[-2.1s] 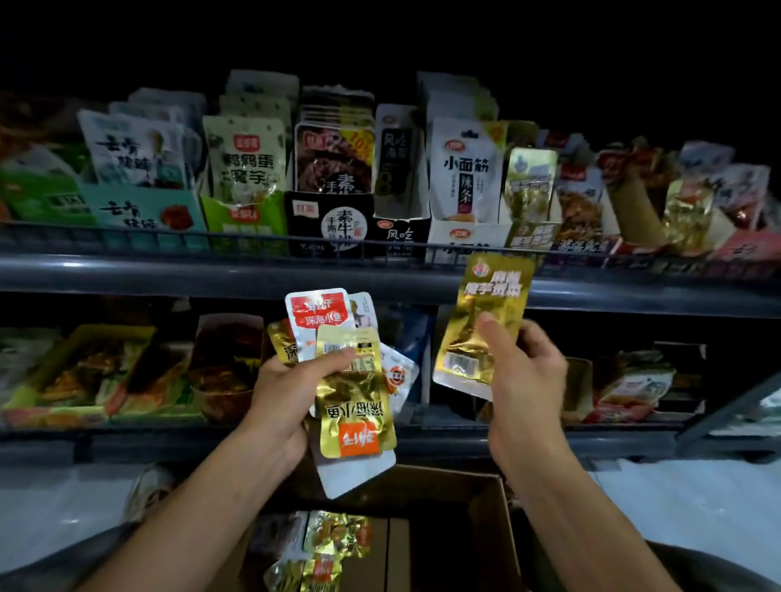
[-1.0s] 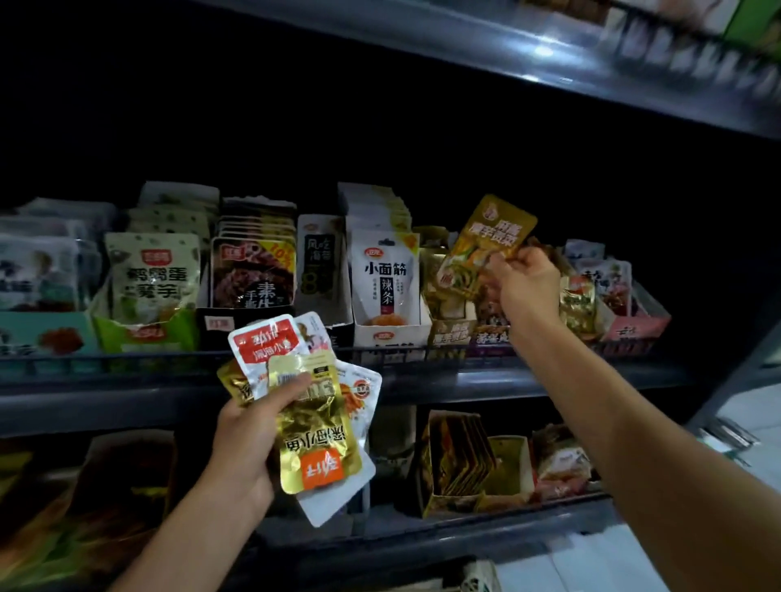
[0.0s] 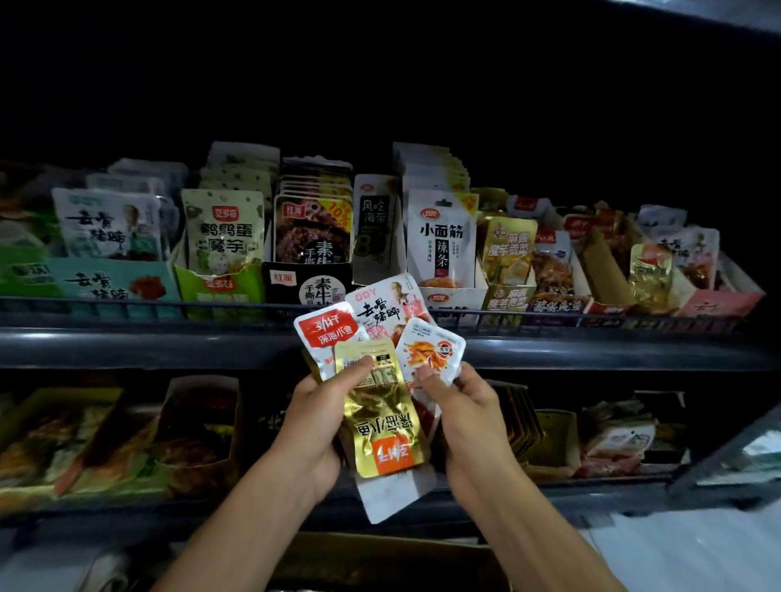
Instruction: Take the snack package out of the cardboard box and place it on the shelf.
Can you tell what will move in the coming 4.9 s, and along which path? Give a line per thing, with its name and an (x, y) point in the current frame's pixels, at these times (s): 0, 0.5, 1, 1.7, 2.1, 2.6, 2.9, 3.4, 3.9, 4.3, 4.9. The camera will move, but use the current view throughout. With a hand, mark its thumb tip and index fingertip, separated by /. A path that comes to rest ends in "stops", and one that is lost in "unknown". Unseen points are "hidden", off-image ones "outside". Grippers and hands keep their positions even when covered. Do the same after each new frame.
red and white fish snack packet: (427, 364) (406, 397) (480, 342) (592, 228) (587, 234) (581, 241) stops
pink and white pork snack packet: (390, 310) (381, 320) (396, 317) (526, 256) (517, 267) (526, 301) (733, 241) (702, 257) (723, 250) stops
gold fish snack packet: (379, 408) (347, 415) (362, 401) (483, 326) (473, 335) (425, 354) (501, 339) (566, 340) (550, 333) (497, 365) (595, 312)
red and white fish snack packet: (328, 337) (311, 331) (311, 315) (429, 253) (422, 263) (372, 277) (443, 259) (510, 268) (468, 284) (396, 322) (465, 300)
gold fish snack packet: hidden hidden hidden hidden hidden hidden hidden hidden (495, 371) (424, 399) (522, 369)
white kelp snack packet: (394, 491) (374, 490) (375, 477) (492, 381) (481, 392) (436, 430) (508, 412) (574, 405) (526, 416) (449, 449) (525, 421)
left hand: (375, 358)/(369, 354) (361, 354)/(354, 352) (384, 352)/(370, 336) (497, 286)/(484, 270) (487, 300)/(476, 284) (448, 322)/(433, 310) (519, 307)/(511, 294) (591, 310)/(570, 298) (532, 325)/(524, 314) (455, 352)/(459, 345) (545, 329)/(543, 317)
right hand: (422, 368)/(420, 356) (410, 378)/(408, 370) (503, 341)/(507, 332) (615, 204)/(608, 188) (574, 212)/(576, 202) (548, 282)/(539, 284) (764, 235)/(768, 233) (720, 270)/(735, 262) (538, 346)/(535, 323) (502, 362)/(499, 340) (637, 291)/(642, 266)

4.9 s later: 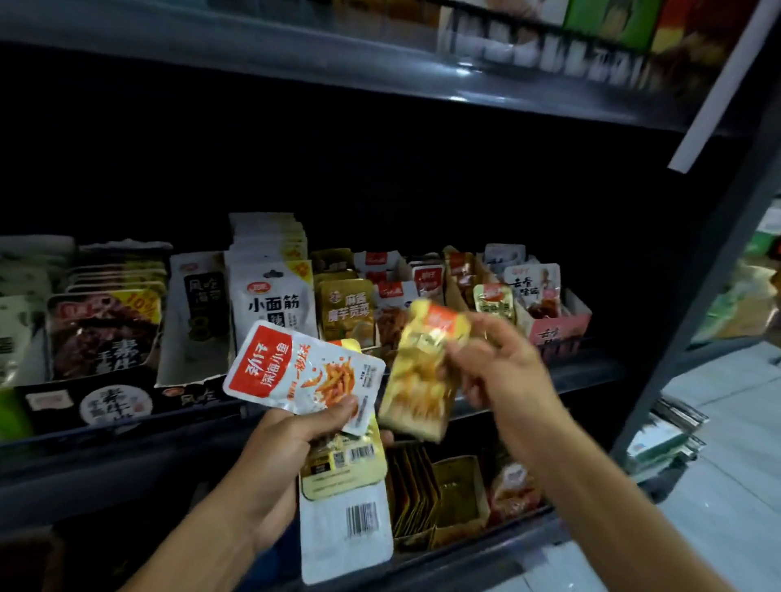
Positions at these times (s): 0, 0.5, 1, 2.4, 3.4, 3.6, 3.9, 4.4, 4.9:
gold fish snack packet: (423, 370) (502, 315) (497, 314) (497, 314) hidden hidden hidden hidden hidden
red and white fish snack packet: (305, 376) (348, 377) (334, 391) (430, 288) stops
gold fish snack packet: (343, 458) (354, 454) (312, 475) (307, 383) (509, 303) (512, 309) (510, 312) (505, 317) (505, 317)
white kelp snack packet: (345, 525) (357, 503) (304, 554) (287, 501) (366, 416) (353, 419) (362, 411) (351, 380) (149, 387)
red and white fish snack packet: hidden hidden hidden hidden hidden hidden (311, 372) (277, 433) (147, 529)
left hand: (359, 407)/(367, 388) (383, 424)/(377, 398) (346, 446)/(347, 415) (333, 402)/(329, 382) (375, 376)/(383, 349) (363, 378)/(370, 353) (369, 375)/(363, 356) (293, 405)/(289, 383) (154, 421)/(179, 403)
right hand: (453, 344)/(455, 317) (525, 299)/(530, 277) (351, 368)/(360, 361) (300, 367)/(298, 351) (533, 293)/(528, 284) (528, 304)/(524, 297) (484, 319)/(488, 295) (344, 401)/(337, 383) (145, 425)/(153, 363)

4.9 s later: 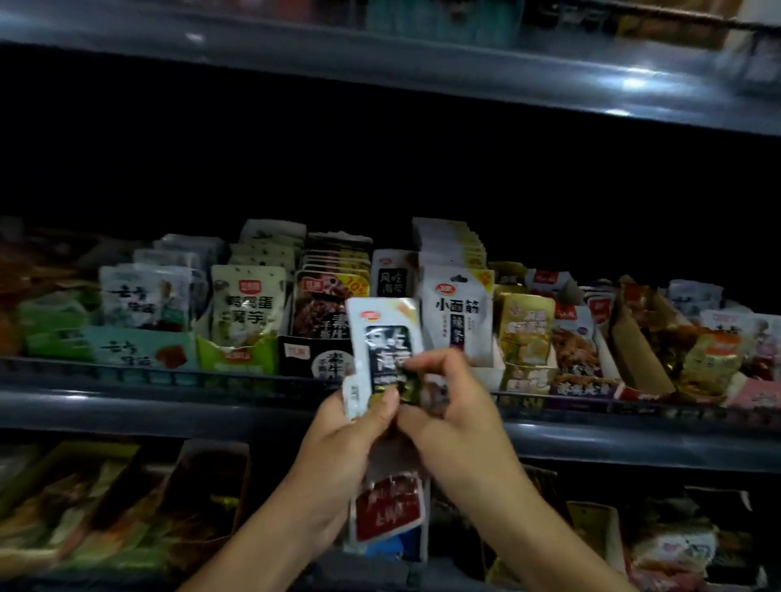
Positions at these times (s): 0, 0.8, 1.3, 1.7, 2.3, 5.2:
white kelp snack packet: (387, 360) (395, 258) (390, 289) stops
red and white fish snack packet: (382, 476) (234, 406) (247, 402) (364, 378) (629, 308) hidden
left hand: (394, 389)/(402, 378) (221, 332)/(250, 340) (222, 346)/(238, 356) (336, 385)/(338, 367) (491, 415)/(496, 361) outside
right hand: (391, 391)/(405, 342) (399, 240)/(404, 221) (409, 276)/(409, 235) (392, 365)/(400, 339) (653, 286)/(643, 273) outside

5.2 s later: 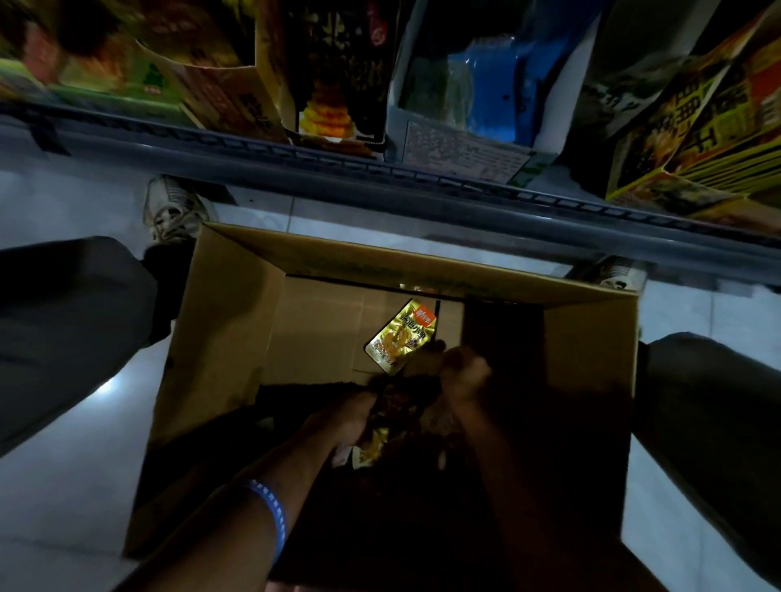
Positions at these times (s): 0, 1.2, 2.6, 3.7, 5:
purple and clear snack packet: hidden (276, 371) (610, 346) (599, 373) (585, 562)
pair of gold fish snack packets: (371, 447) (391, 106) hidden hidden hidden
pair of red and white fish snack packets: hidden (557, 50) hidden hidden outside
left hand: (366, 415)/(369, 408) (404, 225)/(407, 100) unknown
right hand: (457, 358)/(455, 356) (483, 82)/(512, 73) unknown

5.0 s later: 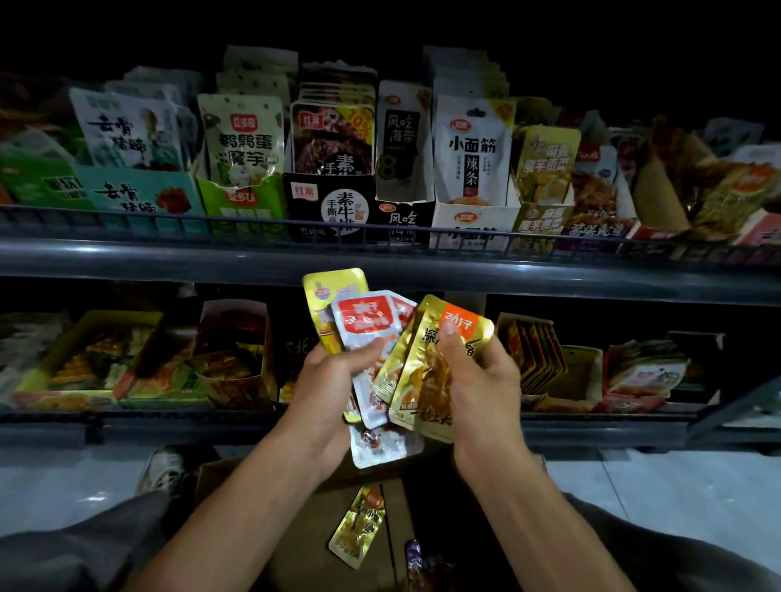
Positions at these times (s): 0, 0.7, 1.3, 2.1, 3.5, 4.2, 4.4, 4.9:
pair of gold fish snack packets: (433, 366) (673, 256) outside (742, 185) (739, 189) (700, 177) (709, 167) (734, 189)
pair of red and white fish snack packets: (370, 348) (582, 277) (555, 294) (546, 308) (543, 319) (535, 319) (530, 320) (518, 321)
yellow konjac snack packet: (332, 311) (555, 216) (525, 246) (514, 256) (513, 269) (504, 266) (498, 268) (487, 271)
red and white fish snack packet: (383, 442) (586, 365) (556, 363) (548, 377) (544, 384) (536, 383) (531, 383) (519, 386)
left hand: (395, 351)/(396, 336) (601, 263)/(603, 257) (566, 280)/(567, 272) (555, 292)/(554, 284) (567, 305)/(543, 298) (557, 304)/(535, 300) (551, 305)/(531, 300) (534, 305)/(521, 299)
right hand: (443, 323)/(447, 324) (666, 271)/(658, 268) (754, 217)/(750, 208) (746, 205)/(763, 185) (728, 195)/outside (664, 195)/(729, 148) (692, 176)/(737, 145) (726, 148)/(744, 155)

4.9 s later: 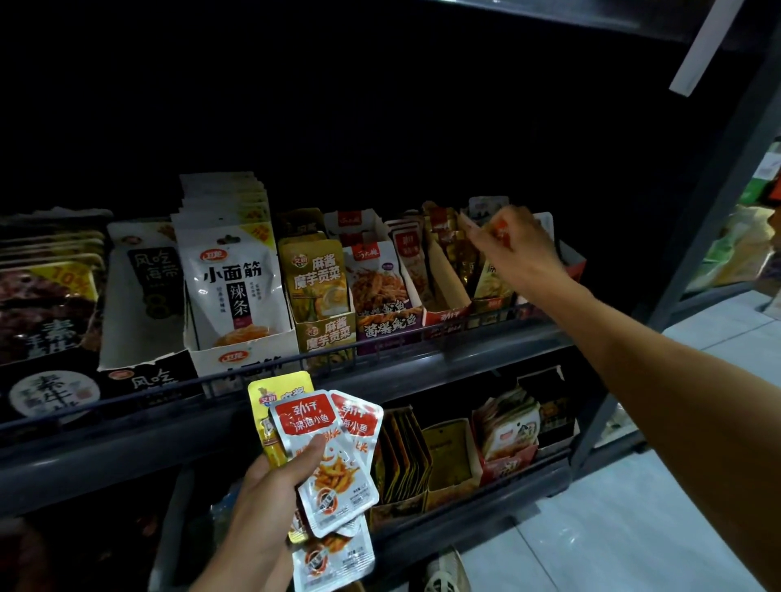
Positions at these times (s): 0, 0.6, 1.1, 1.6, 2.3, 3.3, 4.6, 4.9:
pair of red and white fish snack packets: (326, 459) (326, 460) (215, 532) (118, 575) (290, 447) (360, 259) stops
yellow konjac snack packet: (273, 413) (270, 416) (136, 493) (24, 554) (216, 442) (270, 386) (301, 279) (301, 279)
red and white fish snack packet: (333, 555) (332, 558) outside outside outside (277, 481) (112, 495) (191, 455)
left hand: (332, 439)/(327, 428) (330, 442)/(329, 432) (212, 539)/(227, 493) (112, 577)/(107, 538) (257, 448)/(266, 433) (288, 373)/(291, 351) (114, 463)/(101, 433) (199, 410)/(191, 386)
right hand: (471, 231)/(489, 232) (463, 275)/(474, 230) (244, 495)/(264, 453) (118, 551)/(139, 518) (305, 420)/(294, 396) (408, 248)/(420, 207) (276, 309)/(271, 285) (203, 417)/(189, 390)

